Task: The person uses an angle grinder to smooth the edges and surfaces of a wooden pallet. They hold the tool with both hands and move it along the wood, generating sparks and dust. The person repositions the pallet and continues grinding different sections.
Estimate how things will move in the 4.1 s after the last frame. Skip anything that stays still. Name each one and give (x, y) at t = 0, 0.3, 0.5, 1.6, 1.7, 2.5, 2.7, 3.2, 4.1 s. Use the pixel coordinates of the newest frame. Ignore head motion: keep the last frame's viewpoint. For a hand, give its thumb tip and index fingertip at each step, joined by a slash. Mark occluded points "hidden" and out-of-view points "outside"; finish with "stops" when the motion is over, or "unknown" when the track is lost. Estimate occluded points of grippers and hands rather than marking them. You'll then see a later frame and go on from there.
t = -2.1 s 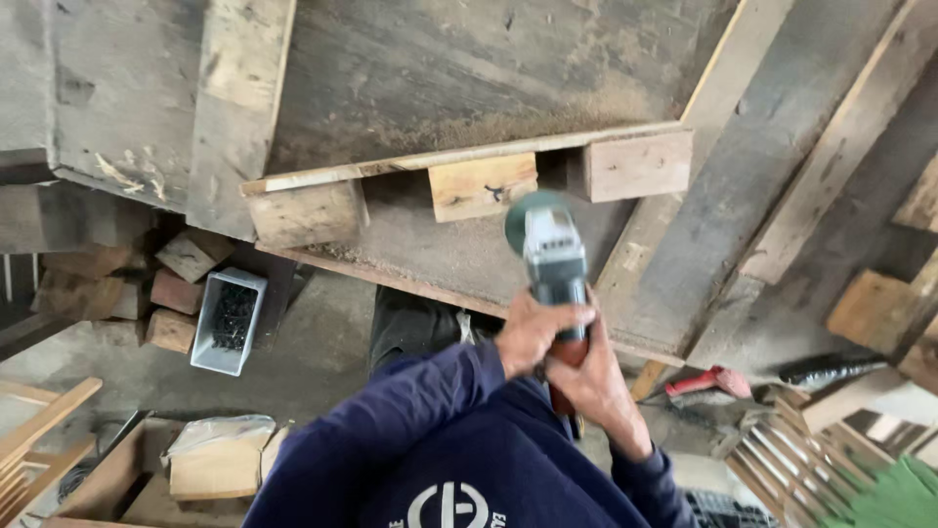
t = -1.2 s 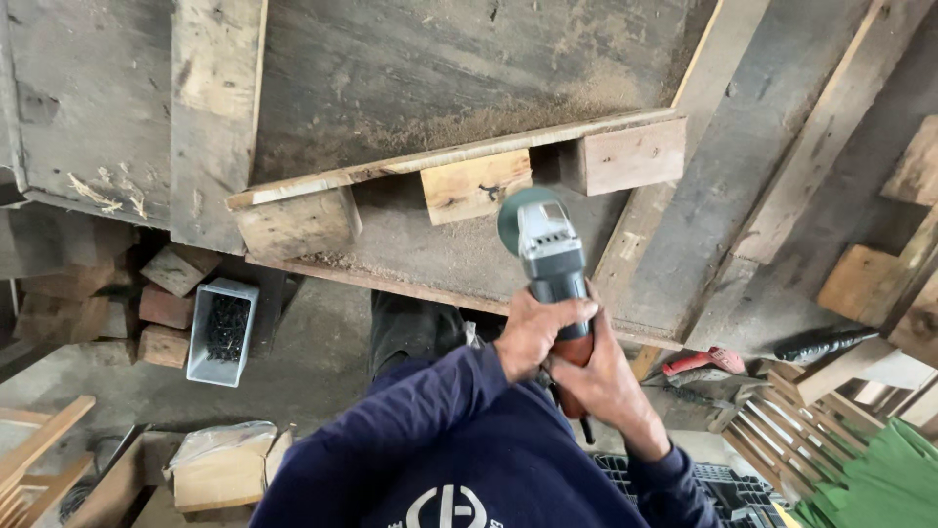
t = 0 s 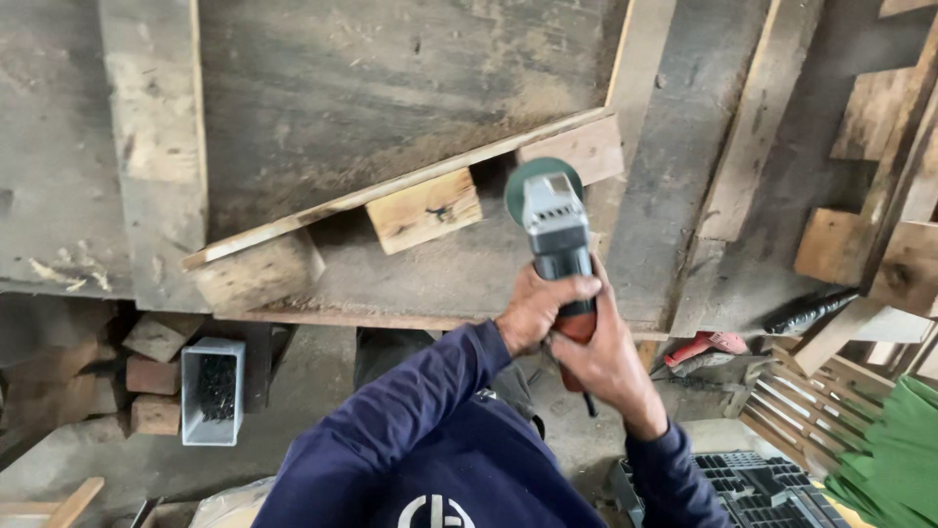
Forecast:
grey and orange angle grinder: (563, 258) (596, 216) (642, 201) (313, 333) (302, 322) (227, 332) (258, 314) (264, 337) (303, 309)
left hand: (592, 284)/(590, 269) (627, 235)/(624, 226) (676, 219)/(670, 206) (338, 348)/(344, 332) (333, 343)/(342, 332) (253, 342)/(263, 324) (282, 326)/(291, 307) (287, 347)/(294, 330) (324, 326)/(327, 311)
right hand: (554, 336)/(595, 256) (600, 289)/(632, 204) (629, 273)/(674, 191) (331, 410)/(349, 319) (328, 406)/(339, 318) (268, 401)/(256, 309) (291, 387)/(286, 297) (304, 405)/(294, 316) (333, 385)/(339, 297)

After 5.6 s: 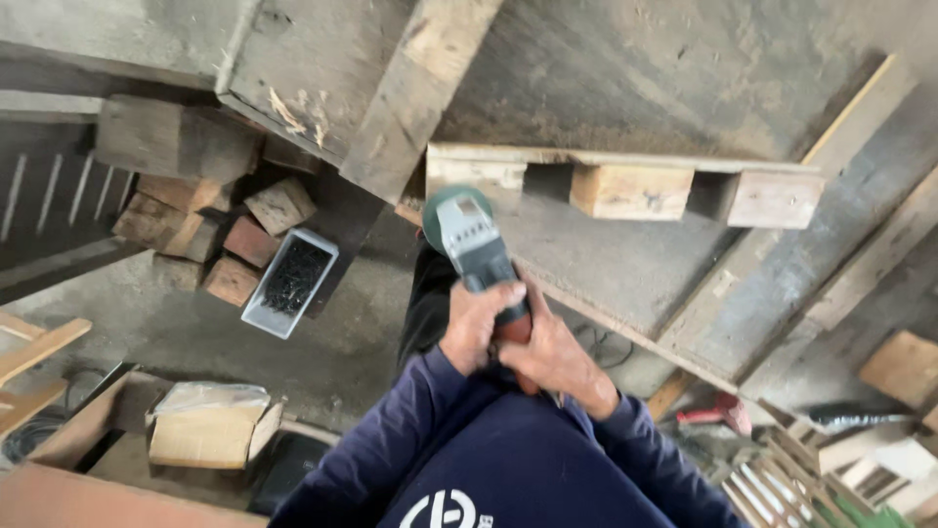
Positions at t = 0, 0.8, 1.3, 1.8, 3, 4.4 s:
grey and orange angle grinder: (487, 271) (533, 264) (545, 285) (549, 271) (665, 252) (502, 323)
left hand: (514, 282)/(511, 270) (562, 296)/(560, 287) (576, 297)/(572, 283) (575, 305)/(574, 300) (614, 382)/(599, 305) (512, 371)/(522, 333)
right hand: (504, 345)/(523, 261) (537, 346)/(567, 277) (543, 350)/(571, 282) (543, 353)/(563, 306) (639, 317)/(656, 266) (460, 373)/(511, 321)

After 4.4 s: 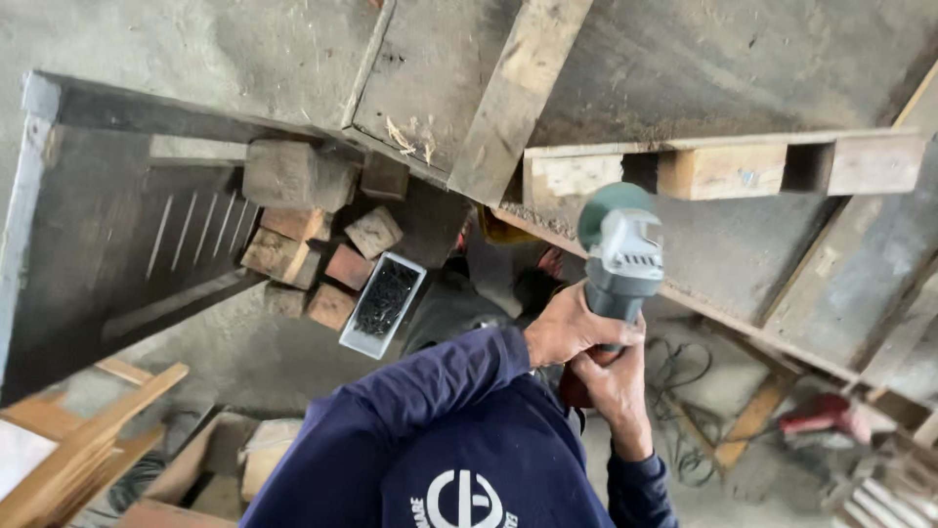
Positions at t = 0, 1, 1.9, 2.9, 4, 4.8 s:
grey and orange angle grinder: (614, 290) (625, 331) (824, 294) (739, 286) (759, 245) (642, 205)
left hand: (639, 328)/(637, 297) (625, 381)/(630, 323) (719, 402)/(781, 344) (617, 386)/(680, 324) (673, 362)/(711, 287) (620, 324)/(614, 258)
right hand: (574, 343)/(616, 293) (581, 361)/(619, 327) (793, 331)/(783, 300) (700, 308)/(709, 286) (720, 269)/(742, 243) (608, 243)/(645, 204)

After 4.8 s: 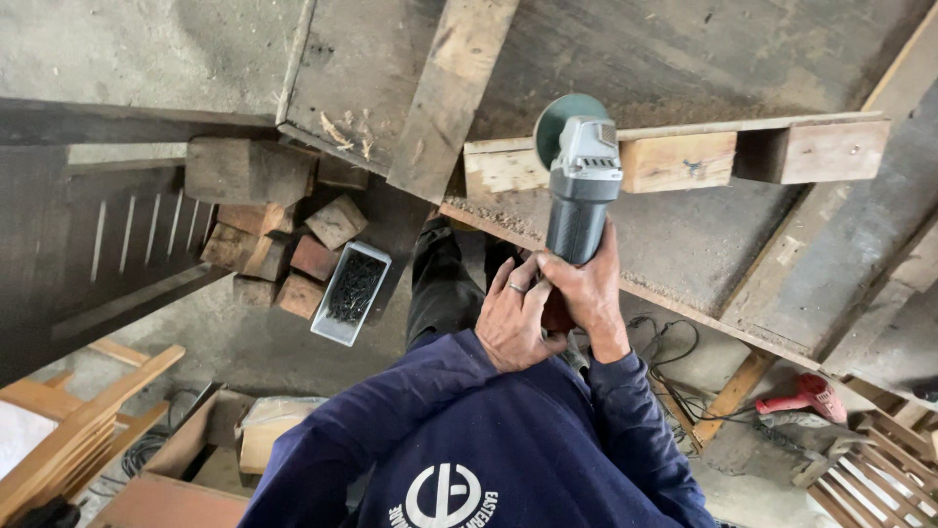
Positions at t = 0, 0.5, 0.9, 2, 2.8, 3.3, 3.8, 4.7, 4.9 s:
left hand: (561, 333)/(550, 270) (558, 332)/(553, 262) (556, 333)/(552, 262) (537, 332)/(544, 269) (549, 325)/(546, 259) (560, 325)/(550, 258) (561, 325)/(552, 268) (548, 331)/(545, 261) (535, 325)/(530, 257)
right hand: (544, 256)/(582, 215) (549, 248)/(589, 211) (543, 251)/(582, 215) (542, 249)/(575, 225) (543, 241)/(575, 206) (544, 238)/(578, 199) (542, 236)/(569, 200) (543, 238)/(578, 203) (537, 257)/(578, 220)

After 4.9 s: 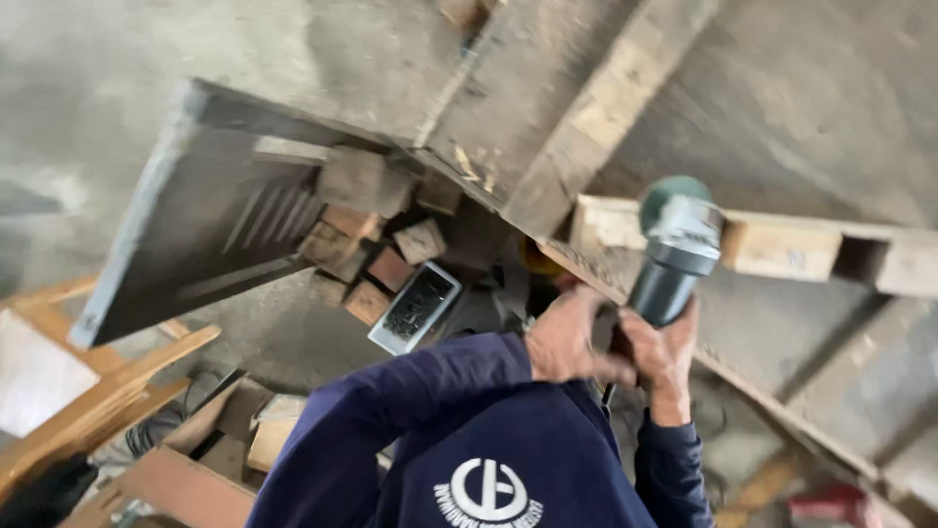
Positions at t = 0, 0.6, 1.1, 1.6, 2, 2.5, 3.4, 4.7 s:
grey and orange angle grinder: (665, 285) (595, 313) (591, 298) (591, 309) (589, 314) (643, 332) (607, 333) (575, 336)
left hand: (621, 380)/(622, 312) (624, 332)/(624, 322) (618, 329)/(615, 322) (622, 327)/(621, 319) (616, 343)/(614, 333) (665, 364)/(661, 348) (640, 357)/(631, 334) (603, 353)/(600, 338)
right hand: (625, 312)/(668, 285) (575, 354)/(620, 306) (577, 356)/(610, 318) (579, 354)/(614, 306) (579, 370)/(615, 326) (612, 369)/(665, 337) (581, 375)/(616, 334) (556, 373)/(602, 331)

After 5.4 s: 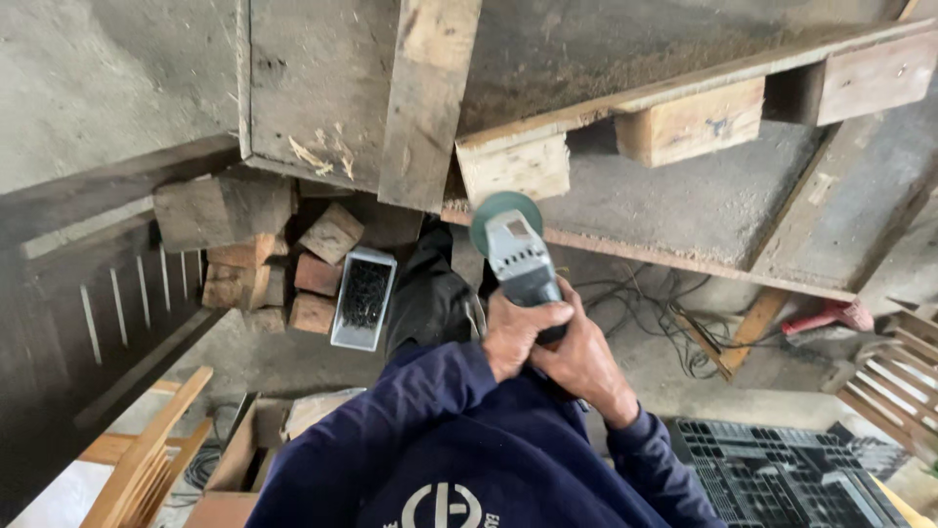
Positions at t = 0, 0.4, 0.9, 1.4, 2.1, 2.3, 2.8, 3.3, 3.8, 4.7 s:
grey and orange angle grinder: (531, 289) (592, 257) (539, 233) (715, 202) (787, 229) (766, 282) (845, 364) outside outside outside
wooden pallet plank with three blocks: (690, 110) (690, 110) (690, 110) (690, 110) (690, 110) (690, 110) (690, 110) (690, 110) (661, 119) (638, 85)
left hand: (564, 309)/(559, 290) (625, 292)/(619, 269) (576, 251)/(569, 232) (758, 227)/(752, 209) (817, 260)/(806, 247) (796, 311)/(782, 298) (742, 448)/(783, 376) (831, 406)/(851, 312) (876, 140)/(874, 46) (794, 20)/outside
right hand: (526, 346)/(563, 280) (571, 313)/(621, 248) (547, 297)/(575, 209) (709, 262)/(750, 192) (767, 286)/(812, 230) (739, 322)/(776, 275) (815, 381)/(812, 350) outside outside outside/(936, 248)

